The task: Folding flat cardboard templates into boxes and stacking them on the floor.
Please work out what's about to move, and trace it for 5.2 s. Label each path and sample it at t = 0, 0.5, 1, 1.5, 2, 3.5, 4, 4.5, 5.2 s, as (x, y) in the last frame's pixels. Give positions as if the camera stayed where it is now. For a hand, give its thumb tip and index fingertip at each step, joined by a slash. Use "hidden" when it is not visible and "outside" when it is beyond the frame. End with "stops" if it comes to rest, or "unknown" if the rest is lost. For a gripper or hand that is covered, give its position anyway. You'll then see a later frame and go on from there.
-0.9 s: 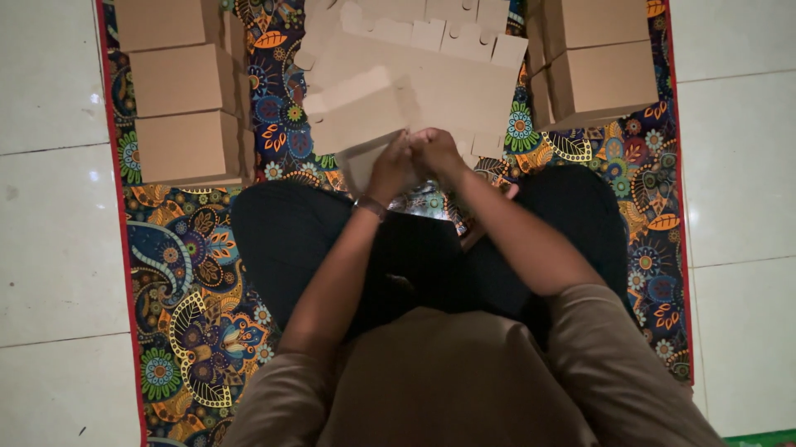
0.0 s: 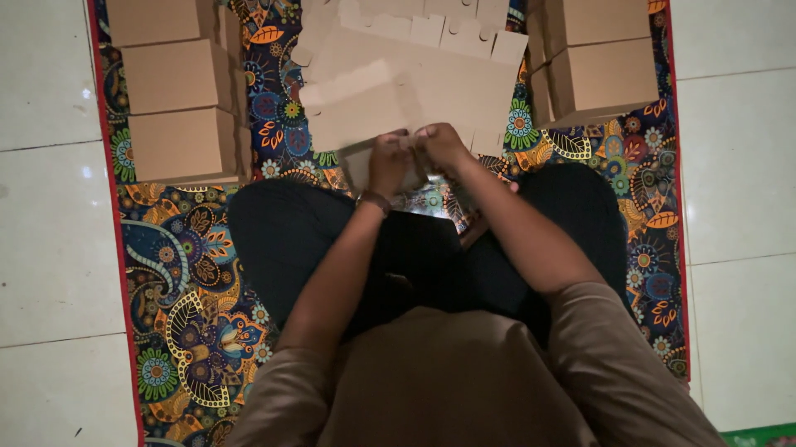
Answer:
brown cardboard box with hinged lid: (373, 144) (373, 142) (386, 133) (394, 130) (409, 132) (414, 129) (419, 135) (423, 142) (371, 133)
left hand: (404, 145)/(398, 137) (413, 149)/(411, 143) (381, 138)/(372, 131) (370, 125)/(368, 103) (387, 120)/(390, 107) (398, 107)/(401, 102) (413, 116)/(395, 85) (382, 114)/(381, 87) (410, 109)/(397, 118)
right hand: (416, 140)/(412, 144) (418, 141)/(412, 143) (422, 134)/(422, 135) (406, 113)/(422, 115) (415, 109)/(422, 107) (416, 108)/(416, 101) (407, 120)/(413, 120) (405, 121)/(414, 116) (417, 104)/(418, 103)

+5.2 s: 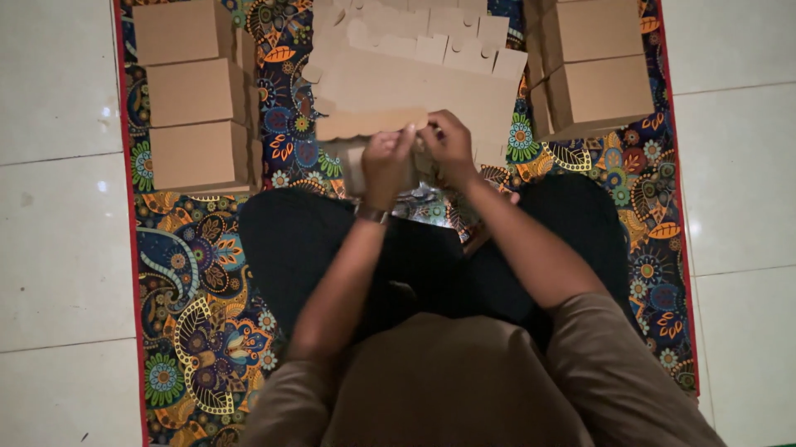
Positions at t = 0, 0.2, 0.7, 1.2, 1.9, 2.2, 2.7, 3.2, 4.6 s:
brown cardboard box with hinged lid: (376, 151) (364, 156) (357, 151) (355, 150) (355, 146) (355, 146) (355, 147) (359, 147) (398, 138)
left hand: (412, 130)/(399, 138) (405, 134)/(395, 139) (393, 143)/(398, 140) (389, 145)/(391, 137) (390, 142)/(391, 140) (396, 143)/(397, 143) (394, 146)/(395, 144) (412, 152)/(398, 128) (354, 133)/(363, 103)
right hand: (419, 125)/(420, 124) (417, 134)/(416, 134) (402, 142)/(404, 142) (400, 140)/(403, 142) (396, 138)/(401, 142) (395, 141)/(396, 141) (394, 149)/(394, 144) (394, 151)/(402, 140) (449, 126)/(443, 98)

